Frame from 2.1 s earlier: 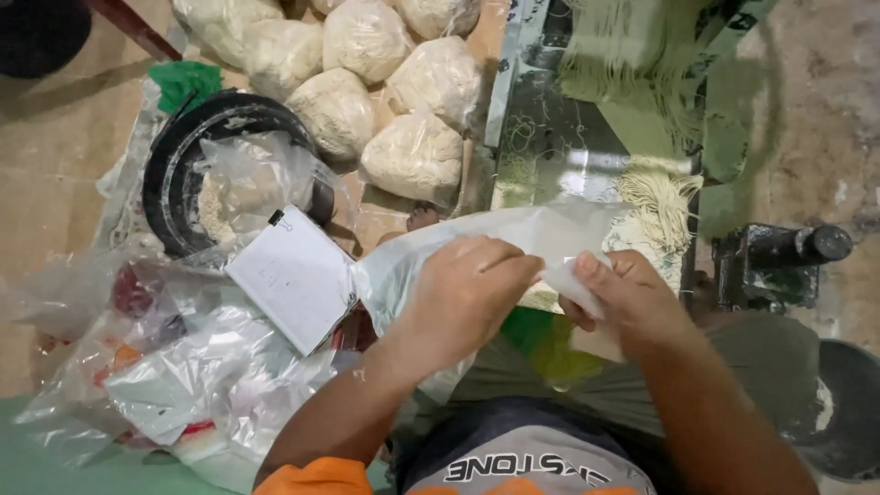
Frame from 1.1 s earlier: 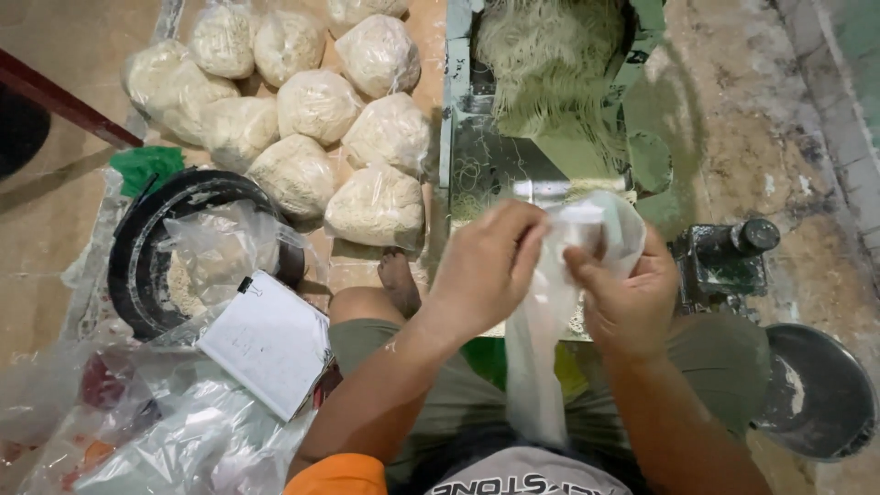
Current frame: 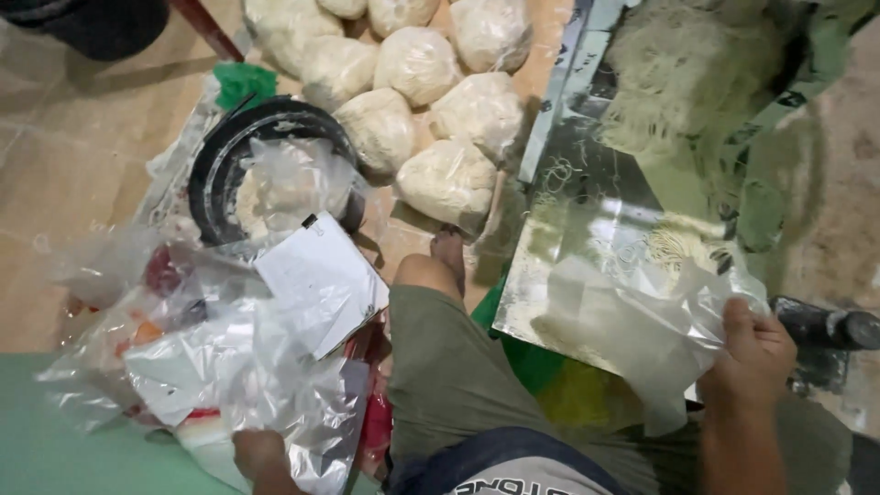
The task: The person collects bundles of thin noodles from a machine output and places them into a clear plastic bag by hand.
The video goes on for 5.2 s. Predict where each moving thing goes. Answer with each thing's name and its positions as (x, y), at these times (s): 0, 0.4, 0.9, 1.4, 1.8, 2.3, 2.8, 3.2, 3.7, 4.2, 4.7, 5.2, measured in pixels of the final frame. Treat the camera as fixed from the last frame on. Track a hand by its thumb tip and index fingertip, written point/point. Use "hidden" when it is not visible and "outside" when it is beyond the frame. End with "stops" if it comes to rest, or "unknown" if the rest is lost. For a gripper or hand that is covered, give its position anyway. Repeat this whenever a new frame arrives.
clear plastic bag with handles: (646, 319) (630, 297) (670, 295) (696, 292) (721, 325) (715, 309) (706, 296) (660, 283) (631, 274) (579, 248) (575, 234) (627, 318)
left hand: (264, 436)/(255, 438) (404, 289)/(400, 264) (710, 351)/(706, 317) (704, 331)/(697, 301) (703, 309)/(698, 300) (699, 298)/(697, 296) (679, 303)/(693, 252) (649, 209)/(650, 233) (673, 163)/(632, 211) (684, 175)/(628, 182) (701, 225)/(713, 189) (609, 307)/(613, 322)
right hand: (732, 299)/(720, 314) (707, 295)/(688, 305) (720, 309)/(700, 338) (706, 298)/(686, 325) (652, 310)/(646, 329) (648, 318)/(647, 313) (719, 284)/(737, 291) (798, 287)/(824, 299) (718, 304)/(722, 290) (669, 380)/(651, 376) (622, 350)/(638, 378) (657, 357)/(663, 395)

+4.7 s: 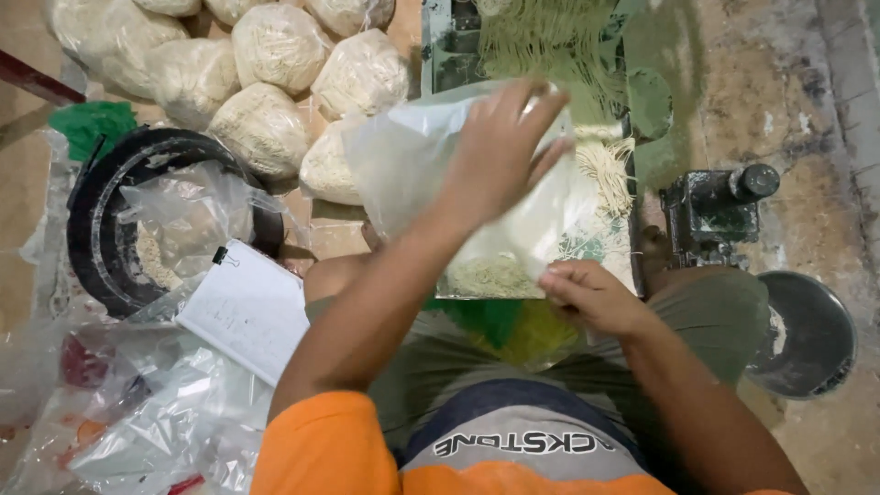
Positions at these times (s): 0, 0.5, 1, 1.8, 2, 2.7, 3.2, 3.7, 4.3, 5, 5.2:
clear plastic bag with handles: (461, 186) (535, 251) (558, 262) (571, 265) (573, 254) (526, 273) (512, 252) (517, 215) (493, 242) (529, 295) (563, 295)
left hand: (571, 139)/(569, 99) (516, 247)/(524, 260) (559, 307)/(554, 258) (572, 280)/(572, 273) (564, 267)/(559, 263) (534, 204)/(544, 198) (499, 178)/(504, 180) (414, 162)/(409, 165) (325, 204)/(373, 127) (567, 332)/(593, 227) (622, 323)/(623, 201)
right hand: (541, 282)/(563, 304) (571, 280)/(586, 313) (564, 278)/(573, 308) (584, 269)/(601, 321) (735, 303)/(600, 249) (550, 288)/(552, 289) (529, 304)/(535, 296) (579, 240)/(619, 226) (581, 295)/(563, 270) (621, 270)/(629, 270) (686, 301)/(639, 202)

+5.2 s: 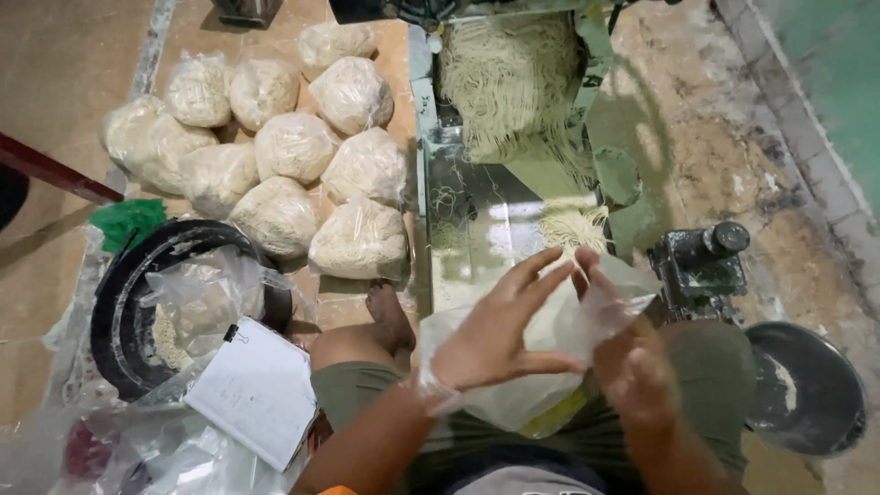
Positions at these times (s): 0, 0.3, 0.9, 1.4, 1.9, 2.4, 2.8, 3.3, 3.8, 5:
clear plastic bag with handles: (536, 351) (540, 369) (552, 339) (552, 325) (498, 313) (511, 308) (540, 335) (509, 326) (528, 340) (545, 353)
bundle of thin pale noodles: (509, 89) (509, 89) (509, 89) (528, 124) (520, 151) (512, 176) (514, 204) (512, 220) (510, 232) (522, 227)
left hand: (589, 373)/(577, 265) (590, 334)/(591, 335) (599, 237)/(566, 199) (580, 250)/(567, 232) (465, 312)/(467, 279) (502, 229)/(533, 257) (494, 243)/(496, 250) (445, 321)/(463, 290) (458, 231)/(469, 237) (568, 281)/(541, 269)
right hand: (640, 349)/(595, 265) (640, 303)/(630, 242) (586, 278)/(609, 272) (587, 253)/(580, 264) (529, 192)/(518, 203) (493, 228)/(501, 220) (546, 323)/(538, 297) (572, 219)/(567, 225) (544, 322)/(529, 294) (556, 280)/(545, 288)

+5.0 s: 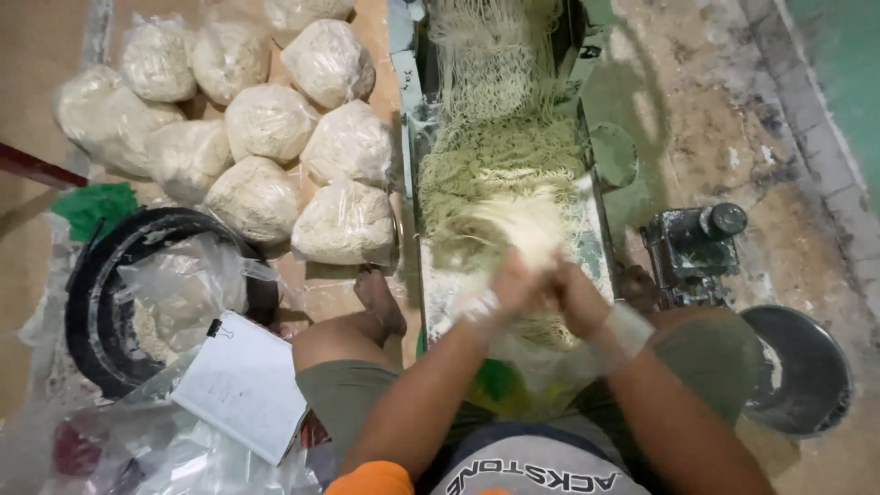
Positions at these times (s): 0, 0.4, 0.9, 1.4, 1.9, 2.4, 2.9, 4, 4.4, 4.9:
clear plastic bag with handles: (539, 351) (515, 339) (541, 342) (516, 337) (538, 353) (512, 353) (537, 354) (517, 335) stops
bundle of thin pale noodles: (516, 220) (519, 213) (520, 218) (503, 217) (537, 228) (488, 240) (551, 233) (526, 248) (495, 274) (522, 263)
left hand: (565, 278)/(535, 262) (518, 308)/(510, 245) (542, 257)/(544, 275) (472, 248)/(534, 225) (545, 284)/(532, 299) (412, 247)/(501, 216) (524, 334)/(545, 312) (498, 325)/(496, 261) (429, 220)/(449, 229) (477, 310)/(475, 272)
right hand: (550, 273)/(539, 281) (515, 233)/(521, 243) (546, 258)/(549, 261) (479, 273)/(476, 236) (578, 217)/(514, 241) (481, 312)/(478, 302) (606, 206)/(566, 200) (550, 215)/(552, 226) (578, 322)/(560, 304) (568, 221)/(566, 232)

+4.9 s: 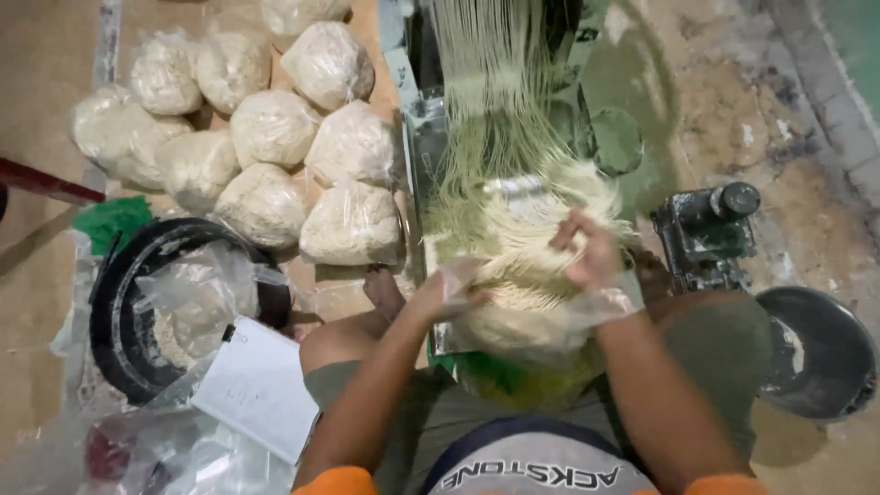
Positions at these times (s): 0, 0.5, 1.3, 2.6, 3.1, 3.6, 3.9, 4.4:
clear plastic bag with handles: (529, 323) (530, 325) (530, 313) (541, 299) (515, 319) (525, 305) (523, 301) (505, 323)
bundle of thin pale noodles: (529, 254) (498, 268) (533, 255) (521, 244) (495, 207) (504, 238) (505, 250) (490, 270)
left hand: (485, 303)/(483, 265) (453, 202)/(464, 224) (521, 311)/(523, 305) (509, 249)/(504, 260) (529, 198)/(529, 180) (503, 216)/(490, 253) (486, 239)/(486, 237) (495, 273)/(472, 279)
right hand: (575, 210)/(573, 221) (575, 320)/(568, 298) (580, 163)/(537, 159) (564, 235)/(537, 216) (485, 257)/(513, 232) (571, 284)/(566, 272) (538, 283)/(535, 242) (492, 322)/(495, 276)

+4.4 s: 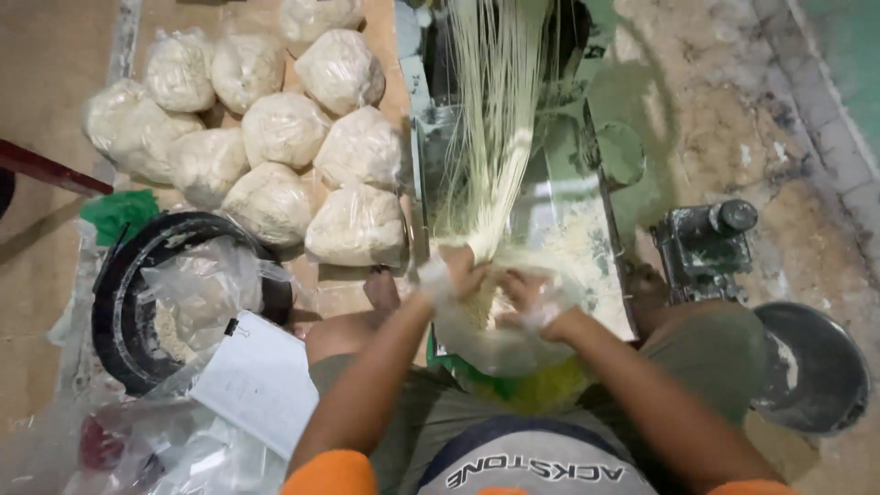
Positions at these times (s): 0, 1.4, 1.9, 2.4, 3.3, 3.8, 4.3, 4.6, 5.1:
clear plastic bag with handles: (506, 327) (513, 328) (512, 327) (528, 329) (528, 325) (507, 315) (539, 306) (523, 312) (521, 301)
bundle of thin pale noodles: (492, 275) (501, 285) (503, 286) (507, 262) (512, 245) (499, 282) (514, 274) (503, 259) (511, 265)
left hand: (497, 279)/(474, 285) (496, 285)/(483, 287) (500, 279)/(485, 286) (514, 209)/(518, 221) (462, 153)/(520, 147) (479, 282)/(468, 291) (498, 242)/(483, 278) (533, 249)/(533, 245) (509, 203)/(499, 226)
right hand: (493, 325)/(497, 280) (501, 308)/(514, 273) (501, 308)/(516, 276) (532, 250)/(527, 230) (513, 283)/(519, 287) (558, 313)/(562, 290) (591, 335)/(559, 290) (489, 306)/(497, 268) (585, 310)/(582, 284)

